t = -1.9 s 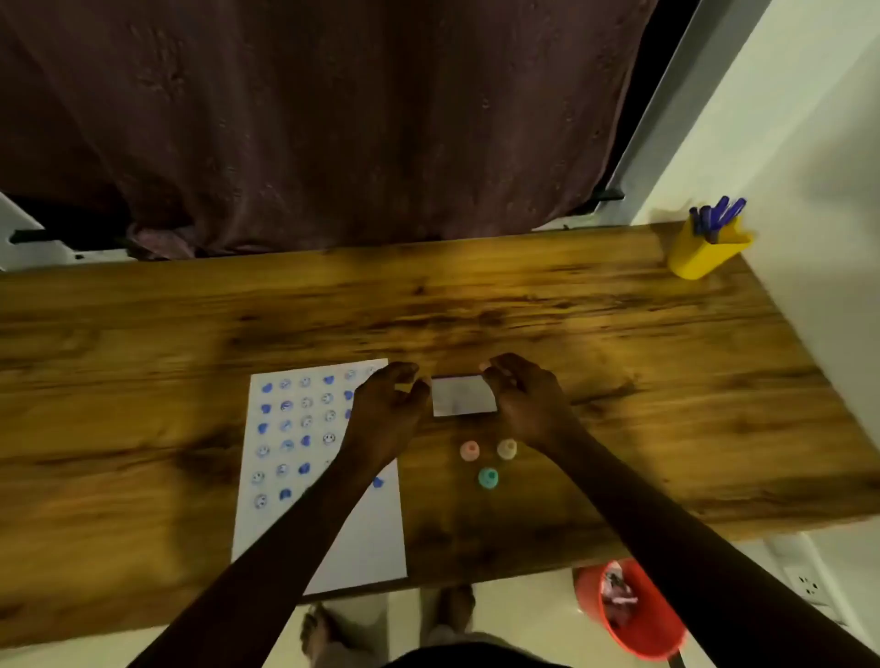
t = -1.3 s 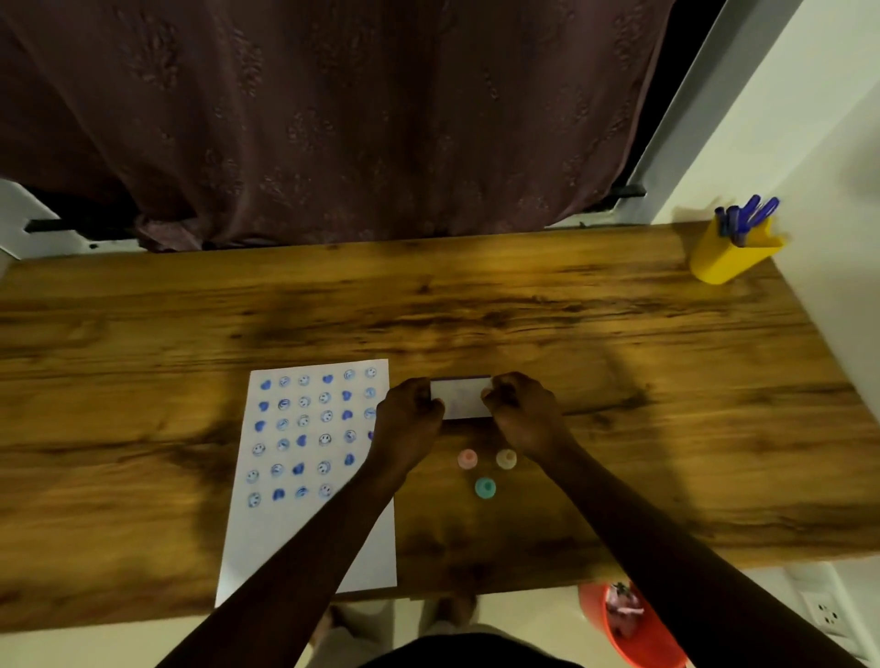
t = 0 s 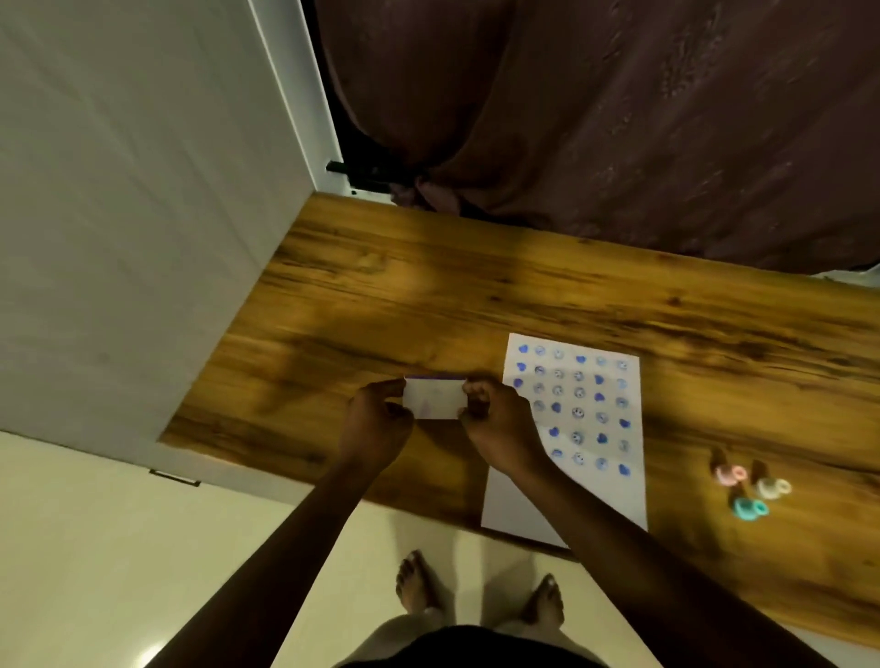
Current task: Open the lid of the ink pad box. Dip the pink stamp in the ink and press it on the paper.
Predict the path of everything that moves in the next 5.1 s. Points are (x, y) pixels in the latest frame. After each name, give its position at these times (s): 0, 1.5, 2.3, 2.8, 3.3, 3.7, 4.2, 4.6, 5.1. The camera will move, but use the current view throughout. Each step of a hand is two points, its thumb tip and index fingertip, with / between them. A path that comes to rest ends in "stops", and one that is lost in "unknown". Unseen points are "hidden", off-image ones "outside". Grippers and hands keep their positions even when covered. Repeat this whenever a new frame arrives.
pink stamp: (730, 475) (730, 475) (730, 475) (730, 475) (730, 475) (730, 471) (730, 467) (708, 421) (648, 396)
left hand: (404, 414)/(412, 385) (430, 390)/(441, 379) (429, 355)/(436, 343) (448, 354)/(453, 340) (585, 401)/(585, 383) (682, 458)/(675, 440) (721, 473)/(701, 450) (699, 431)/(719, 416) (639, 410)/(642, 389)
right hand: (461, 411)/(465, 387) (460, 423)/(471, 398) (459, 418)/(466, 405) (476, 405)/(486, 381) (618, 408)/(619, 387) (741, 456)/(734, 438) (736, 465)/(741, 465) (733, 410)/(731, 430) (664, 404)/(654, 390)

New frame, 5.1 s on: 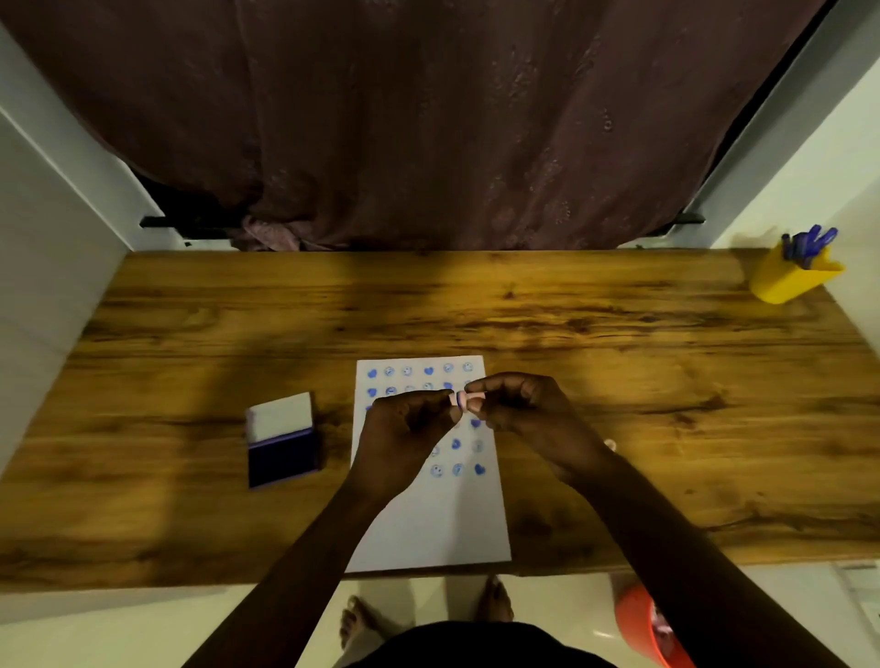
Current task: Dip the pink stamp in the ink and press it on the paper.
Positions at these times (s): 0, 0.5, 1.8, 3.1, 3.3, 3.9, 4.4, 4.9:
pink stamp: (467, 398) (358, 409) (297, 448) (368, 499) (370, 500) (369, 497) (381, 468) (416, 457)
pink stamp cap: (452, 399) (283, 421) (207, 466) (273, 483) (277, 482) (291, 477) (355, 469) (398, 458)
left hand: (457, 415)/(457, 393) (287, 435)/(289, 425) (212, 478)/(215, 461) (284, 493)/(270, 474) (289, 493)/(273, 473) (302, 491)/(289, 470) (356, 486)/(361, 456) (401, 472)/(402, 426)
right hand: (472, 405)/(466, 392) (348, 409)/(361, 409) (295, 454)/(299, 435) (357, 503)/(373, 488) (362, 509)/(375, 488) (359, 500)/(373, 487) (377, 467)/(383, 454) (412, 459)/(415, 449)

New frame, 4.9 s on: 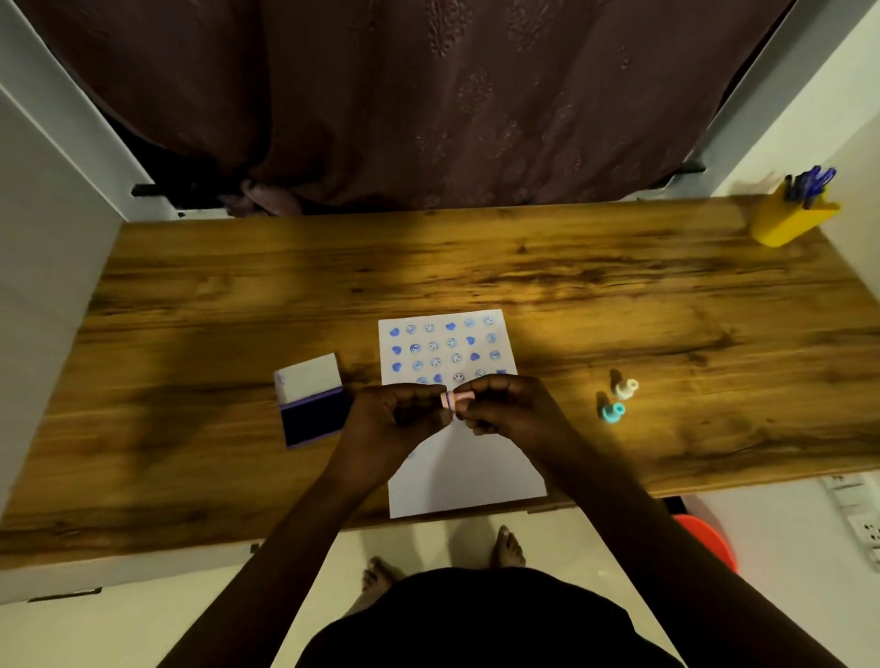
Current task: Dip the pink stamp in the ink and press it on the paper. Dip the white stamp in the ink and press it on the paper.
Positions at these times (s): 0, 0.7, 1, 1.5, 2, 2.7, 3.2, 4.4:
pink stamp: (461, 399) (513, 384) (582, 348) (612, 343) stops
white stamp: (626, 390) (626, 390) (626, 390) (626, 390) (600, 382) (555, 368) (473, 383) (289, 414)
white stamp cap: hidden hidden hidden hidden hidden hidden (459, 383) (234, 468)
left hand: (448, 414)/(448, 370) (507, 407)/(503, 373) (528, 399)/(525, 377) (551, 398)/(554, 376) (560, 394)/(560, 376) (537, 377)/(533, 347) (455, 391)/(453, 361) (230, 481)/(232, 465)
right hand: (457, 402)/(457, 394) (519, 380)/(518, 381) (579, 350)/(588, 351) (617, 346)/(616, 350) (614, 375)/(639, 369) (561, 353)/(556, 370) (478, 388)/(475, 374) (282, 420)/(290, 404)

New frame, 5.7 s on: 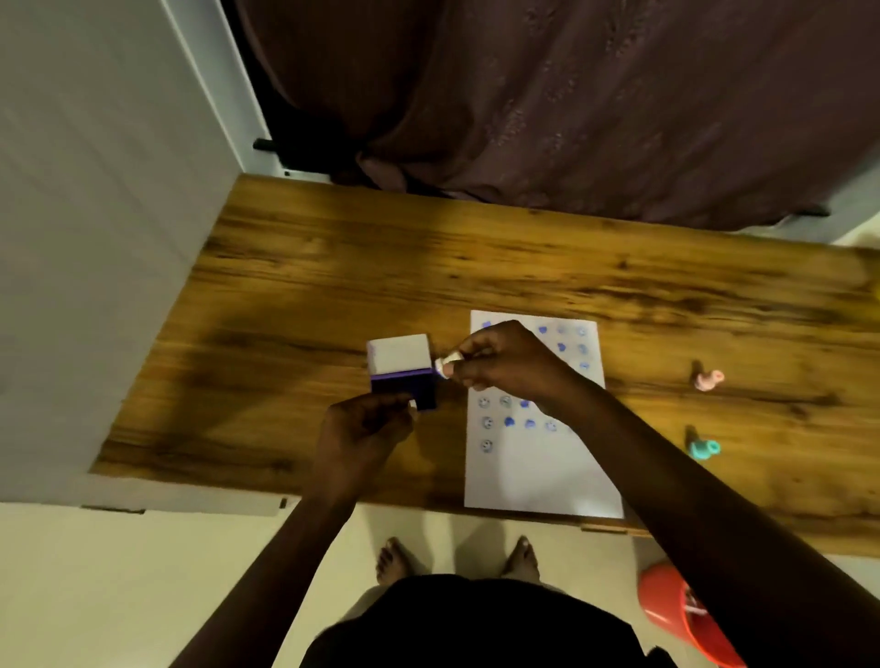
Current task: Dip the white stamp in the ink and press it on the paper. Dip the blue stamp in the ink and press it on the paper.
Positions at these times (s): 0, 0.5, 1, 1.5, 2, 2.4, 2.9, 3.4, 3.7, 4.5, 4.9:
white stamp: (448, 364) (523, 436) (514, 444) (515, 445) (551, 399) (611, 410) (679, 409) (758, 378) (744, 382) (734, 381) (734, 381)
white stamp cap: (413, 404) (475, 408) (460, 410) (469, 410) (512, 405) (605, 405) hidden hidden hidden hidden hidden
left hand: (413, 417)/(413, 390) (474, 419)/(483, 397) (460, 421)/(460, 401) (468, 420)/(472, 404) (512, 422)/(512, 401) (596, 411)/(619, 377) (676, 412)/(708, 392) (713, 411)/(730, 391) (708, 418)/(732, 399) (709, 423)/(722, 405) (701, 428)/(715, 414)
right hand: (446, 370)/(453, 365) (519, 437)/(525, 435) (505, 451)/(511, 429) (507, 448)/(512, 431) (550, 401)/(554, 404) (608, 413)/(603, 401) (686, 403)/(670, 415) (755, 382)/(762, 380) (744, 388)/(745, 383) (732, 417)/(738, 413) (698, 438)/(706, 432)

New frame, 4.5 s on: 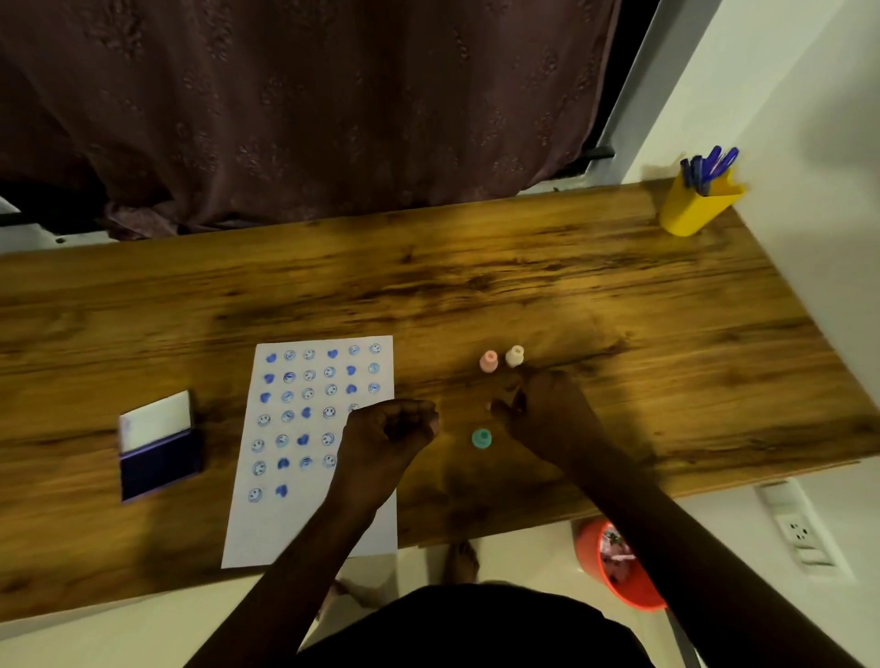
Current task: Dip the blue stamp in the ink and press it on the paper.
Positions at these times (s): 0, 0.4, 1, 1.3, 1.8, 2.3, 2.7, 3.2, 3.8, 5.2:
blue stamp: (481, 438) (480, 428) (350, 424) (291, 420) (164, 453) (170, 461) (173, 463) (156, 440) (300, 478) (300, 442)
blue stamp cap: hidden hidden (330, 421) (252, 429) (85, 499) (40, 520) (62, 509) (87, 495) (159, 488) (201, 467)
left hand: (438, 423)/(439, 404) (430, 431)/(433, 415) (341, 429)/(330, 398) (252, 441)/(251, 413) (79, 514)/(88, 490) (40, 534)/(47, 516) (55, 526)/(63, 504) (80, 514)/(90, 483) (172, 496)/(151, 482) (201, 484)/(209, 458)
right hand: (490, 401)/(505, 392) (467, 430)/(478, 421) (355, 411)/(358, 407) (287, 431)/(288, 408) (147, 461)/(163, 443) (157, 472)/(166, 443) (167, 471)/(172, 446) (140, 453)/(161, 438) (284, 486)/(299, 475) (284, 449)/(298, 447)

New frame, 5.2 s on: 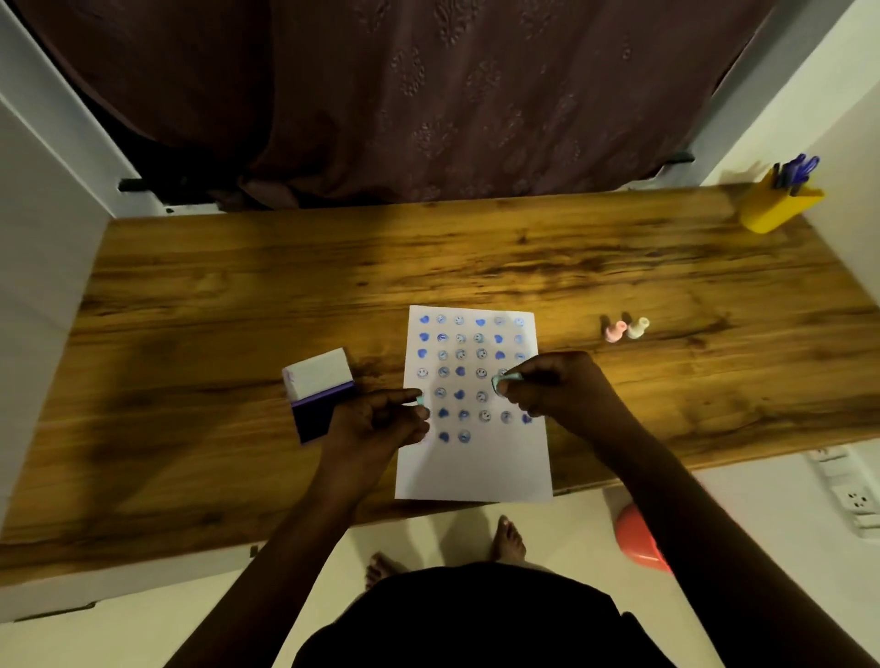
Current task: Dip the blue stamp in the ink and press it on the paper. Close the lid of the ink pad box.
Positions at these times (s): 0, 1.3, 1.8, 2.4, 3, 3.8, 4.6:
blue stamp: (505, 381) (624, 376) (646, 358) (642, 350) stops
left hand: (425, 414)/(421, 394) (619, 384)/(625, 357) (634, 379)/(619, 341) (609, 373)/(605, 352) (492, 356)/(491, 337) (274, 402)/(282, 388) (288, 402)/(290, 393)
right hand: (501, 385)/(506, 386) (645, 353)/(627, 366) (650, 356)/(656, 360) (644, 348)/(642, 332) (542, 315)/(534, 317) (355, 364)/(356, 362) (342, 372)/(349, 370)

